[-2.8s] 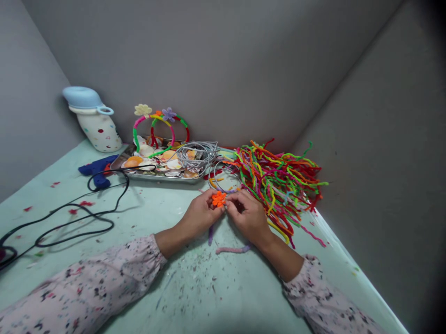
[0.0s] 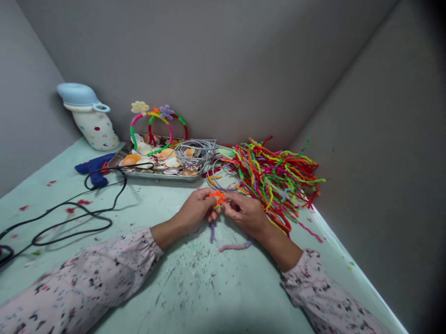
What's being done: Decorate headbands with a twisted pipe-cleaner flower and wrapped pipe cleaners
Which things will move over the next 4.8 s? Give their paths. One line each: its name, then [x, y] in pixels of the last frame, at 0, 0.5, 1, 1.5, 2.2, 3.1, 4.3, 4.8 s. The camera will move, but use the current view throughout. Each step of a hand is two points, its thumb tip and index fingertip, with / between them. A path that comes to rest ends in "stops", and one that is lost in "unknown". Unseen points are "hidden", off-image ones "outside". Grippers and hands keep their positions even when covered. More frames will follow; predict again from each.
right hand: [227, 204]/[220, 199] [227, 204]/[220, 201] [240, 184]/[230, 181] [241, 187]/[226, 174] [233, 198]/[230, 173] [234, 201]/[223, 199] [226, 206]/[225, 207] [229, 203]/[227, 203]

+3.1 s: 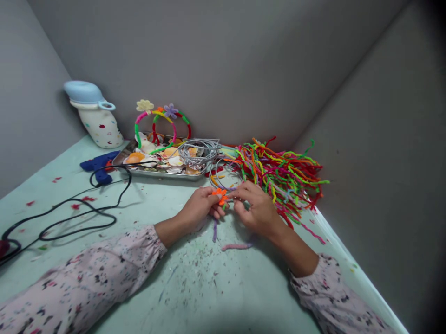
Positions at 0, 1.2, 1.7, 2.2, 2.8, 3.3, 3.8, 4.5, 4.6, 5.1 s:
left hand: [225, 198]/[225, 200] [226, 207]/[227, 199] [229, 206]/[226, 195] [227, 205]/[224, 196] [230, 204]/[225, 197] [230, 206]/[226, 199] [231, 211]/[229, 203] [233, 213]/[231, 203] stops
right hand: [238, 201]/[227, 199] [230, 206]/[228, 206] [233, 202]/[231, 202] [233, 202]/[230, 201] [231, 202]/[227, 204] [234, 202]/[229, 205] [236, 197]/[230, 197] [238, 198]/[231, 196] [239, 197]/[232, 196] [233, 200]/[231, 200]

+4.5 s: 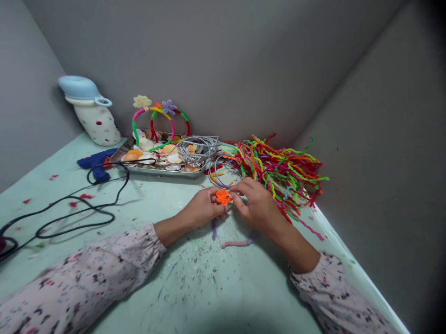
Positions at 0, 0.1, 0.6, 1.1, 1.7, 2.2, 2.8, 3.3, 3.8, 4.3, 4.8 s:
right hand: [237, 195]/[230, 193] [238, 194]/[231, 193] [232, 198]/[230, 197] [234, 198]/[232, 198] [235, 204]/[228, 200] [232, 201]/[230, 203] [231, 204]/[228, 205] [233, 202]/[231, 205] [237, 195]/[232, 197] [232, 199]/[231, 201] [234, 196]/[230, 197]

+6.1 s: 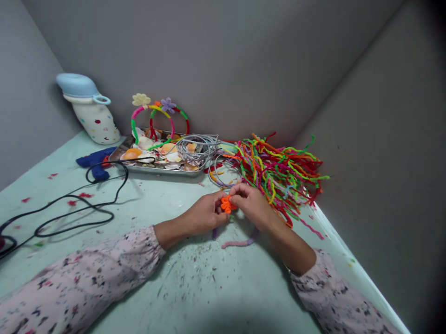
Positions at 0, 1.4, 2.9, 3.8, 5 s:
orange pipe-cleaner flower: [227, 204] [234, 188] [228, 186] [224, 193] [218, 188]
left hand: [231, 217]/[234, 209] [228, 199]/[227, 186] [226, 191]/[225, 185] [225, 193]/[229, 195] [221, 189]/[219, 188]
right hand: [232, 200]/[231, 199] [239, 185]/[240, 185] [234, 188]/[236, 188] [225, 196]/[229, 196] [229, 216]/[227, 221]

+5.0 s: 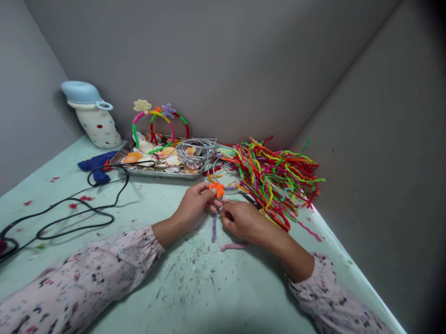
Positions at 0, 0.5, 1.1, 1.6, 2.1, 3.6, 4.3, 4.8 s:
orange pipe-cleaner flower: [217, 190] [217, 188] [214, 188] [216, 188] [216, 190] [220, 193] [220, 197] [218, 200]
left hand: [220, 191]/[218, 191] [224, 203]/[218, 187] [222, 202]/[218, 188] [224, 204]/[218, 188] [223, 205]/[217, 188] [221, 206]/[219, 189] [219, 195]/[220, 195] [219, 198]/[215, 191]
right hand: [228, 218]/[225, 223] [228, 204]/[225, 206] [227, 202]/[223, 201] [226, 201]/[223, 202] [228, 203]/[224, 202] [236, 196]/[232, 197] [230, 195]/[226, 196] [228, 197]/[224, 198]

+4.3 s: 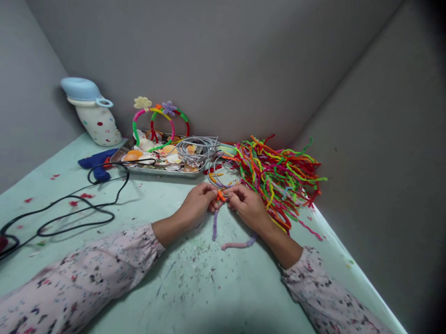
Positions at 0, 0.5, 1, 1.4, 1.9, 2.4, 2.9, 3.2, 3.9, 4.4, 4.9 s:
orange pipe-cleaner flower: [221, 196] [219, 198] [221, 196] [221, 196] [221, 195] [222, 196] [225, 198] [224, 198] [209, 182] [217, 187] [220, 190]
left hand: [220, 193]/[220, 193] [219, 197]/[215, 190] [220, 197]/[217, 187] [222, 200]/[216, 187] [220, 197]/[215, 186] [220, 197]/[216, 186] [223, 202]/[220, 190] [224, 201]/[220, 189] [210, 182]/[205, 174] [219, 192]/[219, 187] [222, 196]/[225, 203]
right hand: [230, 194]/[226, 195] [229, 195]/[225, 197] [231, 195]/[225, 194] [232, 196]/[227, 195] [231, 197]/[225, 196] [231, 196]/[229, 191] [231, 200]/[229, 198] [231, 199]/[229, 196] [222, 205]/[217, 198] [233, 189]/[229, 193] [228, 194]/[224, 195]

